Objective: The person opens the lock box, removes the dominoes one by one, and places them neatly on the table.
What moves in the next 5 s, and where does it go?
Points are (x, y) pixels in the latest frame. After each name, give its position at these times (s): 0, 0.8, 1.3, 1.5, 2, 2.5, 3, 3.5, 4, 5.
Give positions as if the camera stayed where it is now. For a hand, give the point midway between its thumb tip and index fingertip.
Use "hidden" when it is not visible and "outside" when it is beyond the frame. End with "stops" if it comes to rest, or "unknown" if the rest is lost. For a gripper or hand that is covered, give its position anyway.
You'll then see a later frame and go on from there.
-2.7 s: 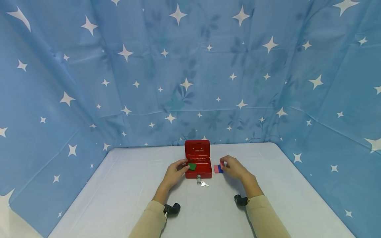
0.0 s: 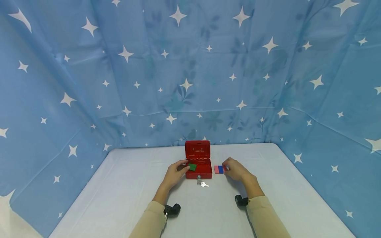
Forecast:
right hand: (226, 171) (226, 171) (226, 171) (226, 171) (226, 171) (225, 168) (221, 166) (214, 164) (209, 166) (203, 170)

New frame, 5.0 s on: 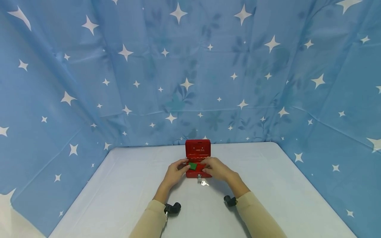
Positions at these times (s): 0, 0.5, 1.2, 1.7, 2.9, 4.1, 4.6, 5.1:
right hand: (204, 169) (202, 170) (200, 173) (197, 173) (196, 173) (194, 173) stops

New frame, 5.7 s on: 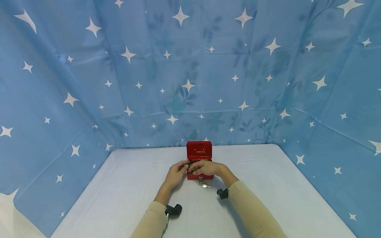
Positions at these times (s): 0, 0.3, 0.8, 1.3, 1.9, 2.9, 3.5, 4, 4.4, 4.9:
black domino: hidden (193, 167) (193, 165) (194, 164) (196, 164) (198, 164) (203, 162) (206, 162) (208, 162) (212, 162)
right hand: (194, 174) (195, 170) (196, 167) (198, 167) (198, 167) (199, 166) (204, 164) (207, 163) (209, 163) (212, 163)

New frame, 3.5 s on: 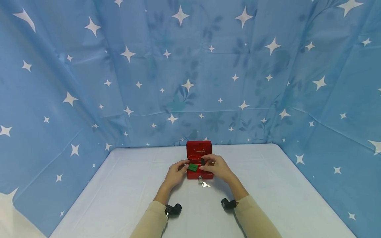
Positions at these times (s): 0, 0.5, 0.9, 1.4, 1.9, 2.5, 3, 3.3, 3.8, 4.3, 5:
black domino: (202, 161) (206, 162) (208, 161) (212, 161) (214, 161) (219, 161) (221, 163) (222, 164) (224, 166) (226, 166) (229, 167)
right hand: (204, 163) (207, 163) (208, 162) (212, 163) (215, 162) (220, 163) (222, 164) (223, 165) (224, 168) (227, 169) (230, 169)

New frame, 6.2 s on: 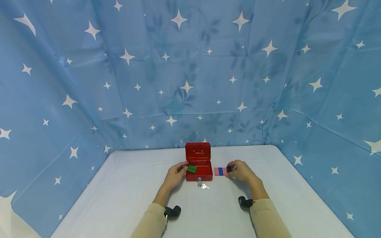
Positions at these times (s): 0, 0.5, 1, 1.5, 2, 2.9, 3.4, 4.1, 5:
right hand: (230, 172) (230, 172) (230, 173) (231, 173) (231, 172) (231, 172) (225, 167) (215, 165) (204, 167)

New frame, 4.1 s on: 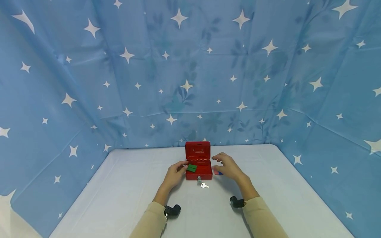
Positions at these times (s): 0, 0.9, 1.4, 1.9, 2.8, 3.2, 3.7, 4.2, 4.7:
right hand: (215, 164) (204, 166) (200, 168) (198, 169) (197, 169) (195, 170) stops

